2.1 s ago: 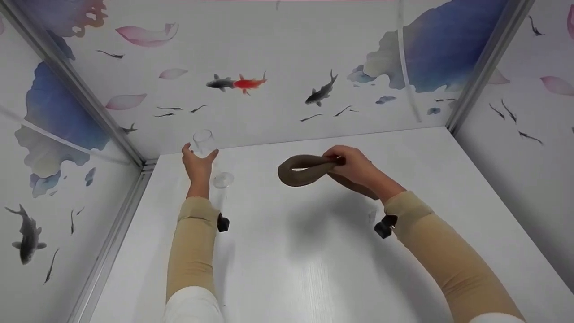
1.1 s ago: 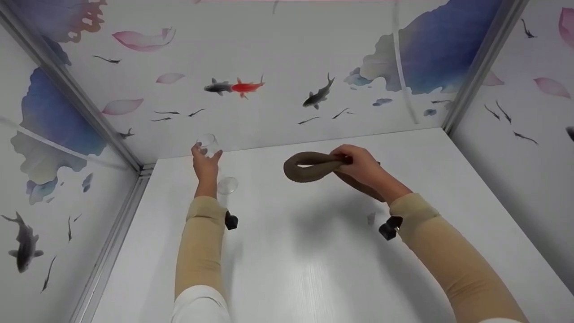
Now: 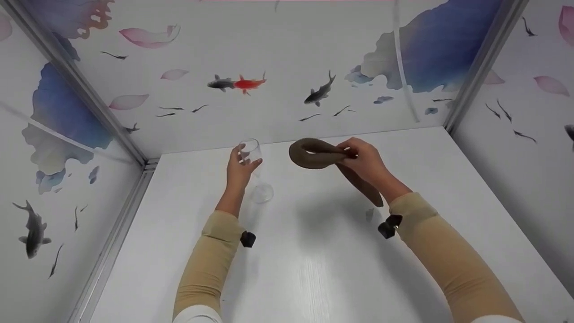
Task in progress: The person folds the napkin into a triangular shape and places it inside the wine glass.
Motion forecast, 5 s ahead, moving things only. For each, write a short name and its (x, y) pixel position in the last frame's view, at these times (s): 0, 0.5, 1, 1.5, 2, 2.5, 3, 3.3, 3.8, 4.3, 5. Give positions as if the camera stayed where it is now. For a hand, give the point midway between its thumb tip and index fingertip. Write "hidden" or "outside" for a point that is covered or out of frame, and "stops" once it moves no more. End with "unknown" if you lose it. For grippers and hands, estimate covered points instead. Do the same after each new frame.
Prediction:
clear wine glass: (255, 166) (270, 172) (292, 183) (310, 189) stops
brown cloth napkin: (333, 158) (340, 156) (347, 154) (353, 149) (347, 145) (344, 138) (350, 129) (347, 129) (352, 117) (344, 117) (335, 121)
left hand: (258, 153) (273, 160) (295, 171) (315, 177) (310, 165) (306, 156) (311, 159) (311, 159) (315, 161) (310, 160) (308, 166)
right hand: (341, 156) (348, 153) (356, 151) (361, 146) (361, 138) (355, 131) (354, 124) (346, 127) (325, 136) (320, 139) (314, 148)

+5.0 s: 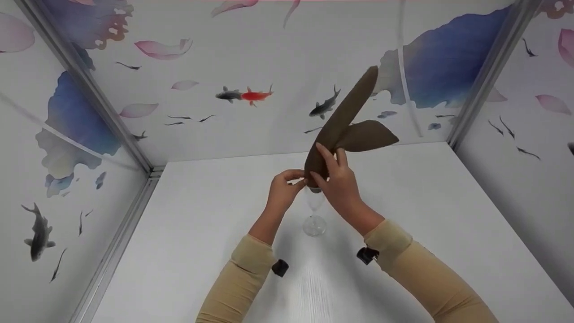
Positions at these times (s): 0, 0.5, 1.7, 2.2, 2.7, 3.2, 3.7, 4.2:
brown cloth napkin: (339, 134) (334, 138) (331, 138) (332, 136) (333, 137) (332, 139) (317, 153) (325, 141)
left hand: (312, 177) (313, 174) (314, 171) (313, 176) (320, 184) stops
right hand: (318, 160) (328, 158) (320, 163) (319, 162) (322, 163) (324, 168) (322, 175) (322, 166)

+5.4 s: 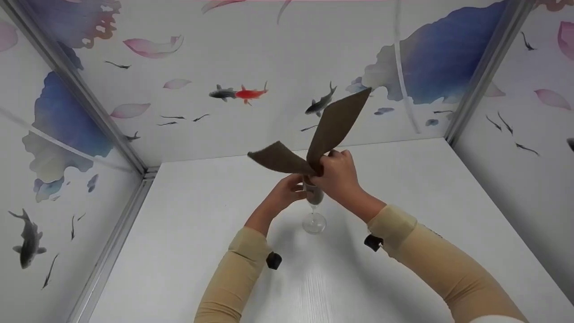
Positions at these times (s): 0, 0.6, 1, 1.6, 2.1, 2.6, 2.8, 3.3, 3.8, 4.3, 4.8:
clear wine glass: (314, 200) (314, 199) (312, 200) (315, 191) (316, 188) (315, 188) stops
left hand: (318, 184) (316, 181) (319, 181) (320, 171) (321, 171) (319, 172) (319, 171) (318, 165) (312, 171) (309, 166) (309, 166)
right hand: (317, 173) (319, 171) (319, 170) (321, 164) (323, 164) (323, 164) (321, 163) (325, 164) (330, 174) (335, 156) (338, 156)

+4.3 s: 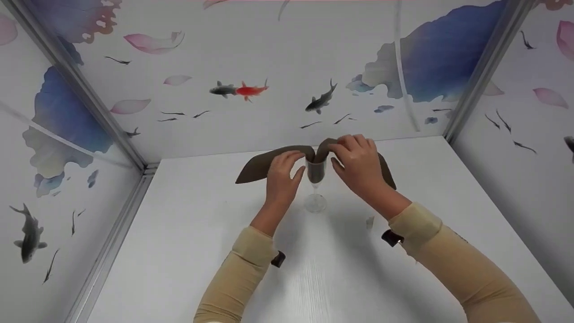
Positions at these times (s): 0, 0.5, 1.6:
left hand: (309, 163) (309, 163) (301, 178)
right hand: (335, 153) (338, 153) (354, 174)

